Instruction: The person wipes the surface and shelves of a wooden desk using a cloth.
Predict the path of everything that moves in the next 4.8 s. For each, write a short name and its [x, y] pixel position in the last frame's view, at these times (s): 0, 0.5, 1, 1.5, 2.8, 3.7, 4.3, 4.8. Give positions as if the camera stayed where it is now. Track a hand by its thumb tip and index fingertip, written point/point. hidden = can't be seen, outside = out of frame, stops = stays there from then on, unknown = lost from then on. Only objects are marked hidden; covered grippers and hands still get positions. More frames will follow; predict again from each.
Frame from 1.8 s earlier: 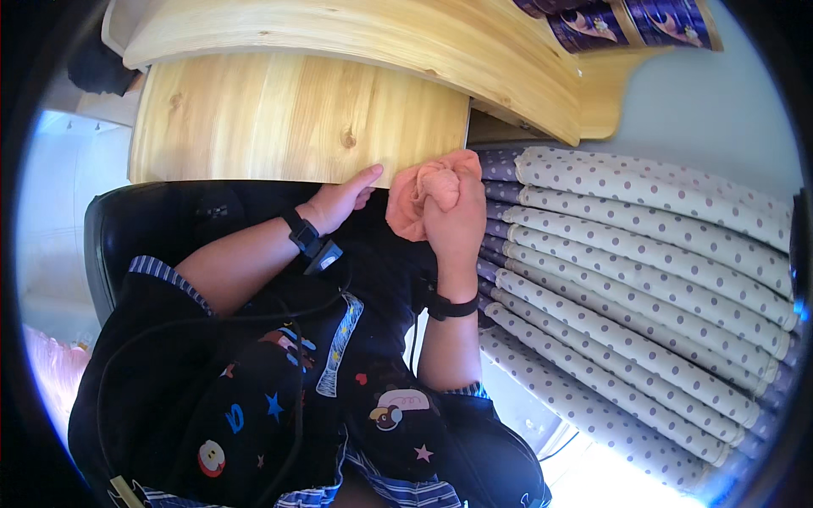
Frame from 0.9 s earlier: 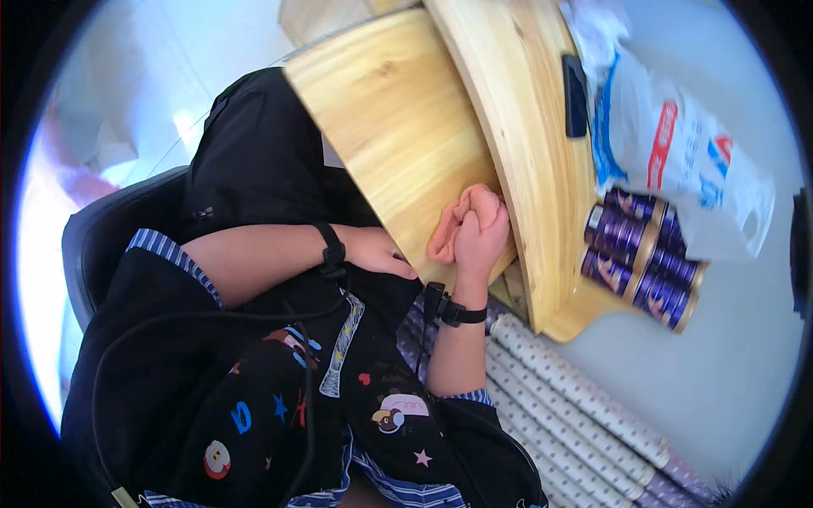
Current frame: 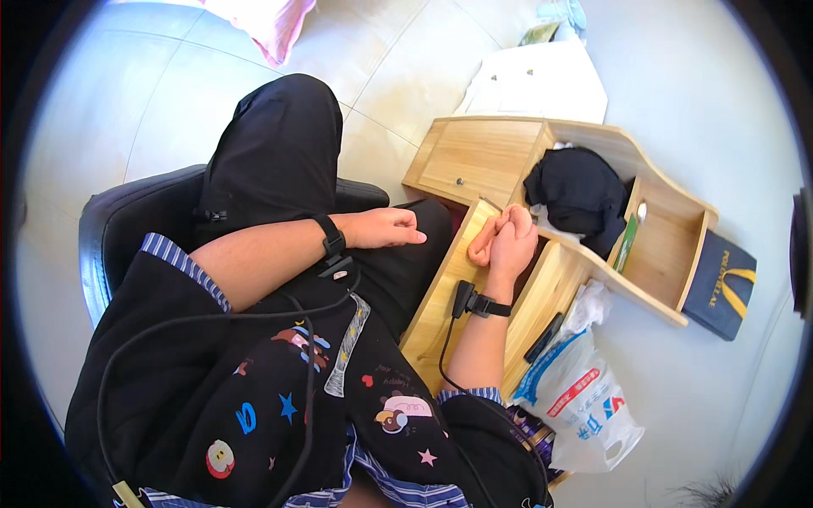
peach cleaning cloth: [495, 231] [495, 225] [473, 260] [429, 364] [343, 448] [429, 277] [467, 222] [467, 216]
left hand: [424, 237]/[409, 238] [423, 237]/[405, 237] [417, 300]/[393, 294] [391, 386]/[363, 374] [333, 419]/[334, 413] [394, 295]/[419, 276] [402, 232]/[420, 200] [408, 234]/[406, 220]
right hand: [511, 220]/[519, 218] [509, 215]/[517, 214] [489, 257]/[504, 250] [443, 366]/[455, 362] [354, 448]/[370, 445] [446, 265]/[464, 258] [482, 207]/[498, 205] [480, 199]/[481, 194]

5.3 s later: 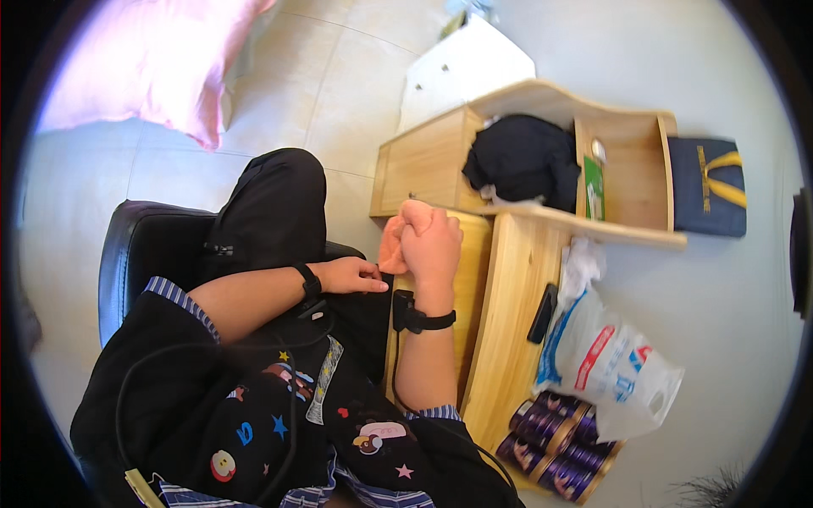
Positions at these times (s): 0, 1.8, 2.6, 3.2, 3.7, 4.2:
peach cleaning cloth: [401, 234] outside [497, 376] [505, 285] [495, 297] [496, 432]
wooden sliding keyboard tray: [455, 302] [415, 283] hidden hidden hidden hidden
left hand: [384, 288]/[374, 288] [428, 239]/[429, 248] [385, 299]/[392, 294] [85, 298]/[100, 296] [180, 330]/[186, 329] [447, 387]/[437, 384]
right hand: [411, 221]/[421, 215] outside [458, 349]/[486, 329] [447, 212]/[485, 222] [427, 240]/[436, 244] [510, 420]/[505, 417]

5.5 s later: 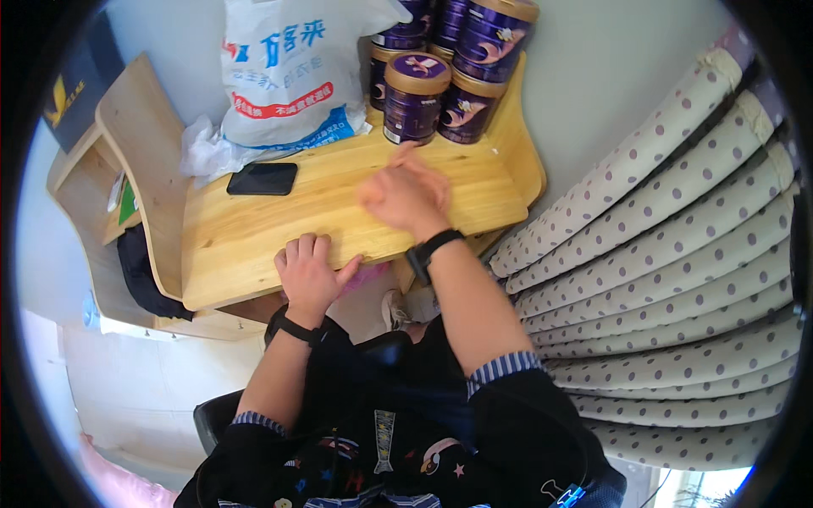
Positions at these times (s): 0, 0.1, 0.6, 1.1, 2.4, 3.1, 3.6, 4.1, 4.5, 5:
peach cleaning cloth: [413, 182] [372, 204] [470, 186] [426, 183] [476, 195] [490, 192] [496, 199] [490, 210] [469, 242] [425, 231]
left hand: [349, 250]/[323, 243] [348, 260]/[322, 232] [335, 253]/[327, 223] [332, 252]/[320, 226] [333, 254]/[320, 228] [336, 253]/[323, 227] [338, 254]/[326, 229] [333, 256]/[322, 230] stops
right hand: [370, 198]/[370, 195] [347, 231]/[348, 220] [445, 172]/[456, 171] [409, 175]/[407, 172] [462, 185]/[465, 184] [479, 172]/[485, 186] [483, 178]/[489, 182] [471, 185]/[480, 196] [455, 217]/[465, 215] [420, 217]/[433, 218]

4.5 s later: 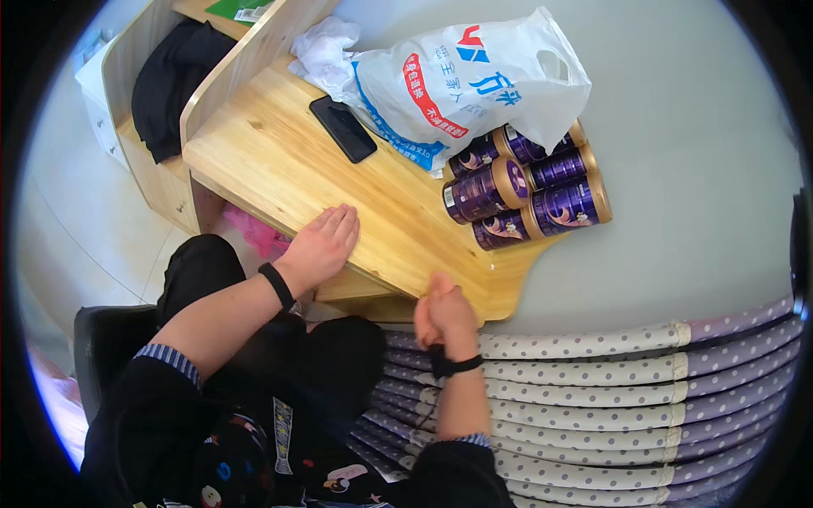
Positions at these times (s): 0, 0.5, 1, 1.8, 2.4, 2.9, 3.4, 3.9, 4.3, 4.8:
peach cleaning cloth: [432, 309] [413, 279] [464, 296] [388, 230] [400, 215] [391, 244] [404, 224] [383, 248] [385, 263] [401, 233]
left hand: [343, 241]/[352, 215] [345, 241]/[354, 214] [355, 241]/[364, 214] [349, 240]/[359, 214] [342, 234]/[357, 210] [335, 233]/[349, 209] [331, 230]/[349, 207] [332, 230]/[350, 209] [327, 235]/[351, 213] [320, 237]/[344, 213]
right hand: [439, 286]/[441, 288] [421, 268]/[425, 274] [462, 287]/[458, 280] [386, 220]/[385, 214] [394, 239]/[394, 221] [390, 246]/[392, 234] [402, 236]/[401, 226] [377, 256]/[380, 247] [355, 281]/[361, 263] [386, 222]/[387, 215]

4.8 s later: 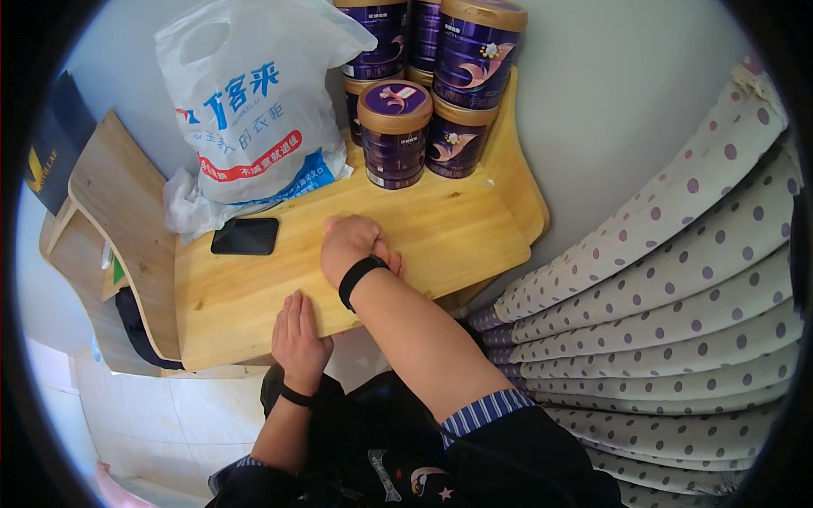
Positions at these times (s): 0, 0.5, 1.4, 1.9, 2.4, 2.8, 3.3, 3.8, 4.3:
peach cleaning cloth: [376, 246] [374, 228] [353, 234] [357, 265] [461, 270] [458, 259] [343, 243] [336, 252] [396, 256]
left hand: [310, 325]/[304, 293] [311, 328]/[303, 296] [307, 326]/[299, 299] [313, 319]/[307, 291] [317, 317]/[310, 287] [320, 318]/[309, 289] [325, 317]/[314, 298] [329, 320]/[320, 300] [310, 324]/[307, 292]
right hand: [352, 254]/[350, 246] [351, 220]/[349, 215] [327, 212]/[332, 202] [333, 262]/[335, 250] [456, 274]/[462, 261] [452, 292]/[458, 262] [309, 253]/[310, 238] [310, 268]/[303, 251] [384, 276]/[389, 253]

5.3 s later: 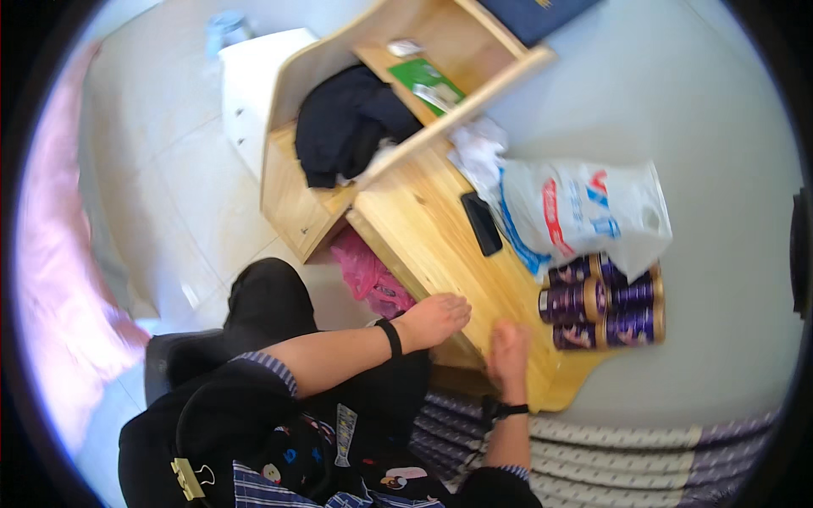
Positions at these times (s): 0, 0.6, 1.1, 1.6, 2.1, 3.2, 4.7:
peach cleaning cloth: [503, 347] [417, 188] [437, 178] [371, 219] [502, 333] [418, 226] [372, 223]
left hand: [455, 323]/[466, 312] [303, 280]/[300, 276] [316, 284]/[313, 279] [350, 273]/[364, 289] [448, 282]/[441, 301] [348, 257]/[340, 274] [326, 290]/[319, 315]
right hand: [492, 331]/[504, 323] [401, 173]/[397, 174] [419, 159]/[422, 160] [350, 230]/[356, 206] [501, 329]/[500, 332] [412, 210]/[411, 221] [358, 207]/[357, 213]

